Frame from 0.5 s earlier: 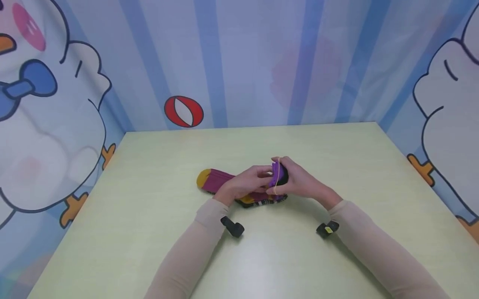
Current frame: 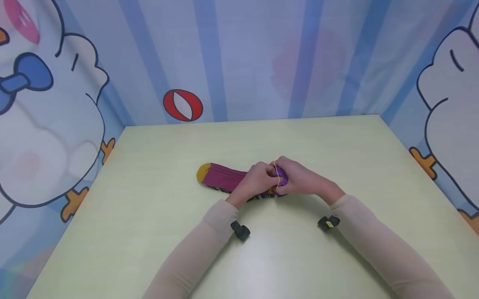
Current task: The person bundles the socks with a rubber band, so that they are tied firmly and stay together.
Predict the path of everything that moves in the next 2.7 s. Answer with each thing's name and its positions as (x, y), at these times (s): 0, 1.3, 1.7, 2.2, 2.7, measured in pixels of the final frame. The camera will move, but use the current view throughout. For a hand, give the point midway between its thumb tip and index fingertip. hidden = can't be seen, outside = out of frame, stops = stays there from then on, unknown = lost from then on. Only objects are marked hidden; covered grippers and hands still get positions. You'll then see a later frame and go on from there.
bunch of colorful socks: (247, 182) (253, 184) (255, 184) (257, 185) hidden
yellow rubber band: (278, 174) (286, 180) (289, 182) (292, 182) (291, 174)
right hand: (271, 178) (282, 179) (286, 183) (288, 180) unknown

